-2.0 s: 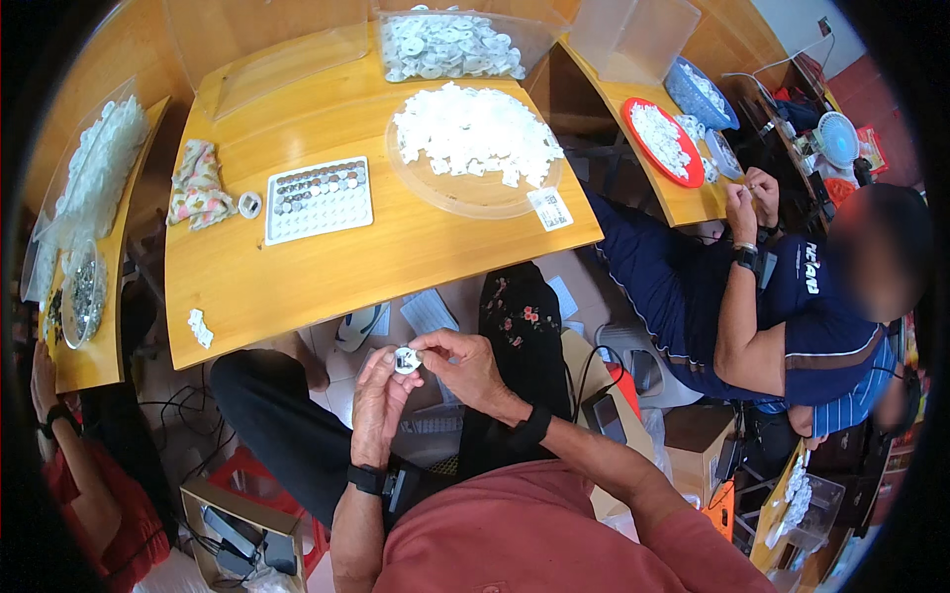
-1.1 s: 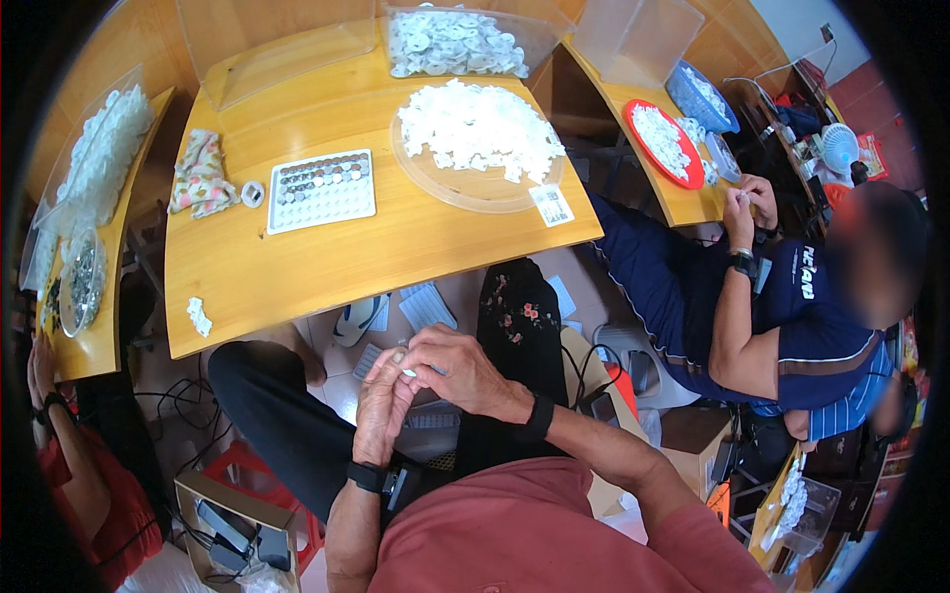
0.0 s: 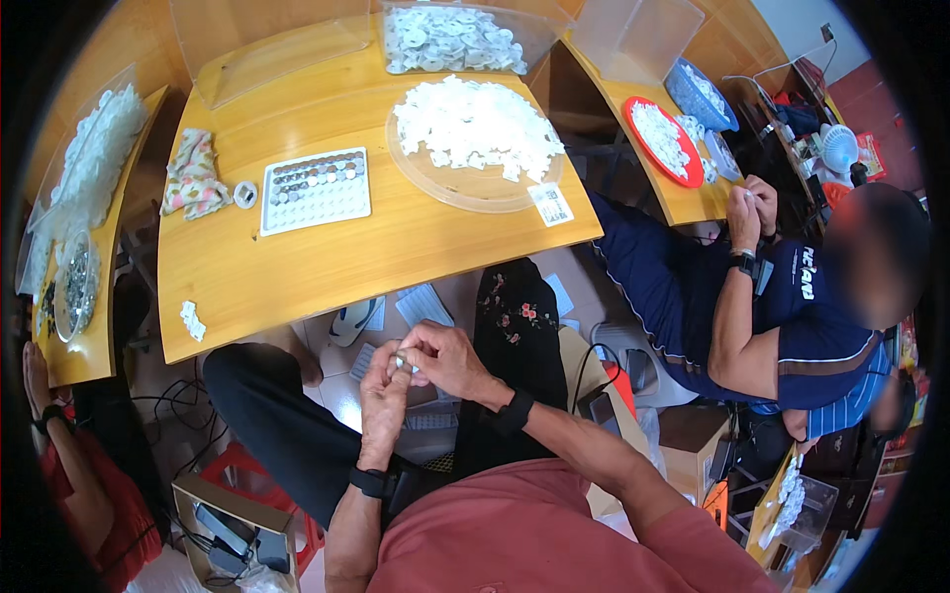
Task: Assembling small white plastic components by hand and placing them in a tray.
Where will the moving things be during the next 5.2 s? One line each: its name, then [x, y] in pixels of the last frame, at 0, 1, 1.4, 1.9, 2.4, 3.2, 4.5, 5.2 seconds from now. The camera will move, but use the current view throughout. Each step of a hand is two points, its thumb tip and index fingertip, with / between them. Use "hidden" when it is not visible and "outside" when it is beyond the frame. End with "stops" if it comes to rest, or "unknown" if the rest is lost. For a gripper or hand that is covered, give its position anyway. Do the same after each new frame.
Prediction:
round white plastic housing: [401, 363] [417, 347] outside hidden hidden hidden hidden hidden
round white plastic housing: [245, 194] [245, 194] [245, 194] [245, 194] [245, 200] [413, 347] stops
left hand: [407, 365]/[406, 343] [404, 352]/[414, 325] [419, 351]/[432, 343] [421, 349]/[433, 344] [411, 356]/[422, 344] [396, 353]/[410, 340] [396, 352]/[405, 339] [392, 351]/[401, 338]
right hand: [408, 351]/[409, 349] [426, 335]/[427, 330] outside [298, 185]/[293, 177] [260, 190]/[253, 184] [421, 339]/[421, 343] [355, 173]/[359, 173] [357, 183]/[359, 176]

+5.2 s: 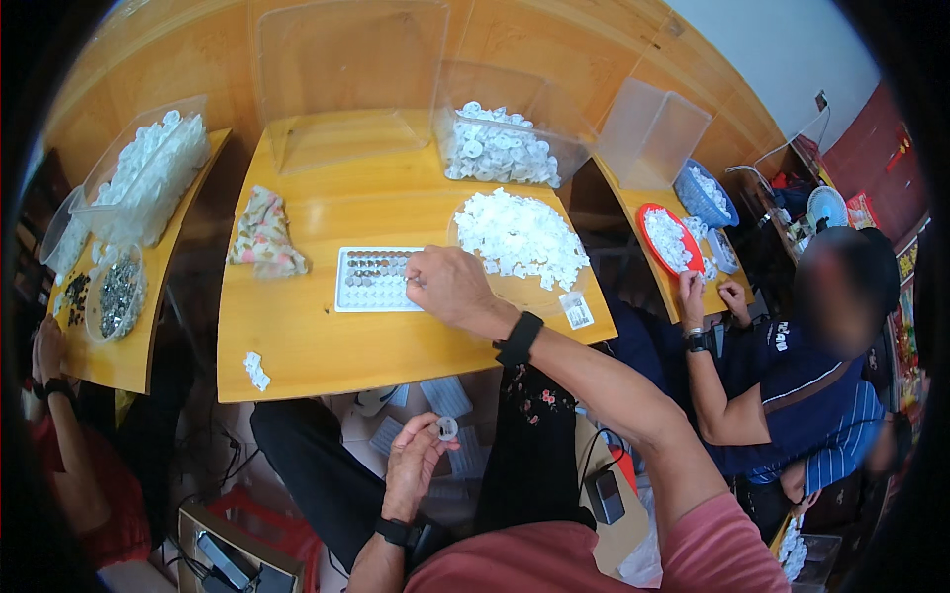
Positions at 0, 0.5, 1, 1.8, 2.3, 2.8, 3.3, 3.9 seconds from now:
small silver button cell: [411, 280] [447, 420] [446, 423] [461, 353] [471, 337] [465, 345] [460, 345] [452, 390]
right hand: [418, 280]/[419, 274] [457, 425]/[459, 417] [456, 427]/[456, 419] [469, 360]/[472, 360] [485, 353]/[486, 346] [475, 352]/[473, 343] [468, 349]/[458, 342] [466, 395]/[456, 387]

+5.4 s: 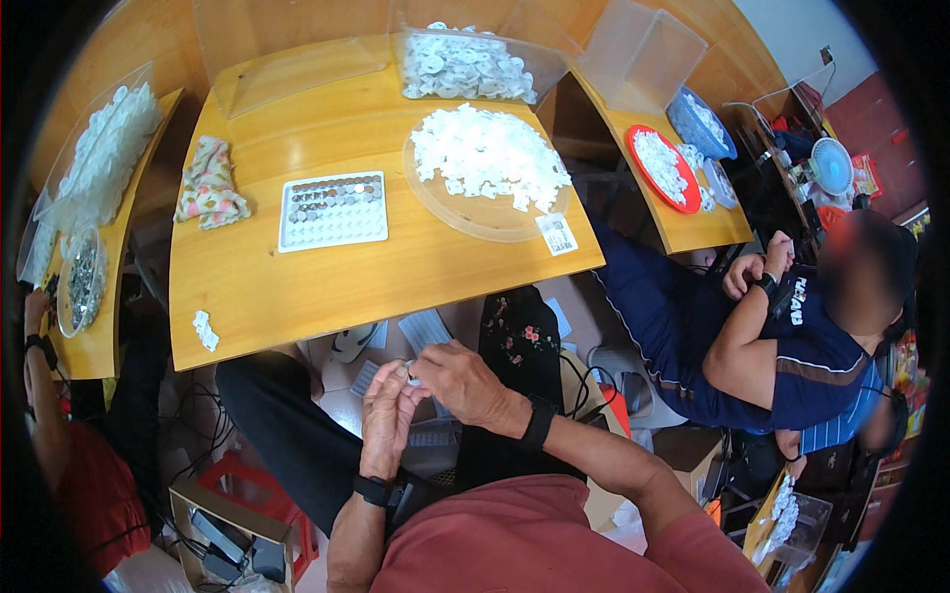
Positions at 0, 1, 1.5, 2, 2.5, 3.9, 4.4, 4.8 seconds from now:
small silver button cell: hidden hidden [345, 202] [341, 214] [413, 348] hidden hidden hidden
right hand: [423, 386]/[427, 378] [410, 316]/[413, 313] [362, 206]/[355, 203] [358, 224]/[346, 216] [420, 354]/[411, 344] [426, 391]/[427, 379] [426, 372]/[431, 372] [422, 370]/[429, 370]

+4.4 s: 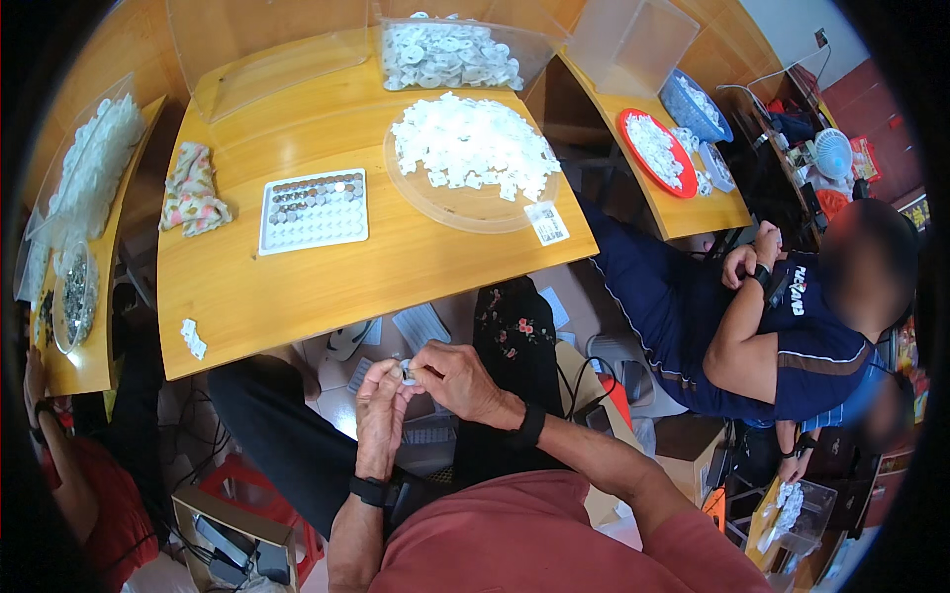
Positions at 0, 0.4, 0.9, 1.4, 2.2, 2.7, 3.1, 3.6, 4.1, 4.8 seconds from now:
round white plastic housing: [408, 371] [411, 368] [413, 368] [415, 367] [429, 373] [420, 400] [423, 400] [413, 385] [420, 377] [419, 377]
left hand: [393, 371]/[399, 363] [394, 368]/[401, 362] [398, 368]/[405, 361] [400, 367]/[406, 358] [408, 367]/[421, 362] [402, 390]/[413, 381] [405, 391]/[419, 383] [404, 383]/[414, 369] [402, 373]/[419, 365] [403, 372]/[419, 362]
right hand: [419, 369]/[424, 369] [415, 367]/[422, 367] [415, 367]/[422, 366] [417, 363]/[421, 366] [441, 369]/[437, 372] [426, 405]/[426, 385] [431, 392]/[428, 383] [428, 379]/[430, 391] [427, 397]/[432, 376] [424, 391]/[433, 374]

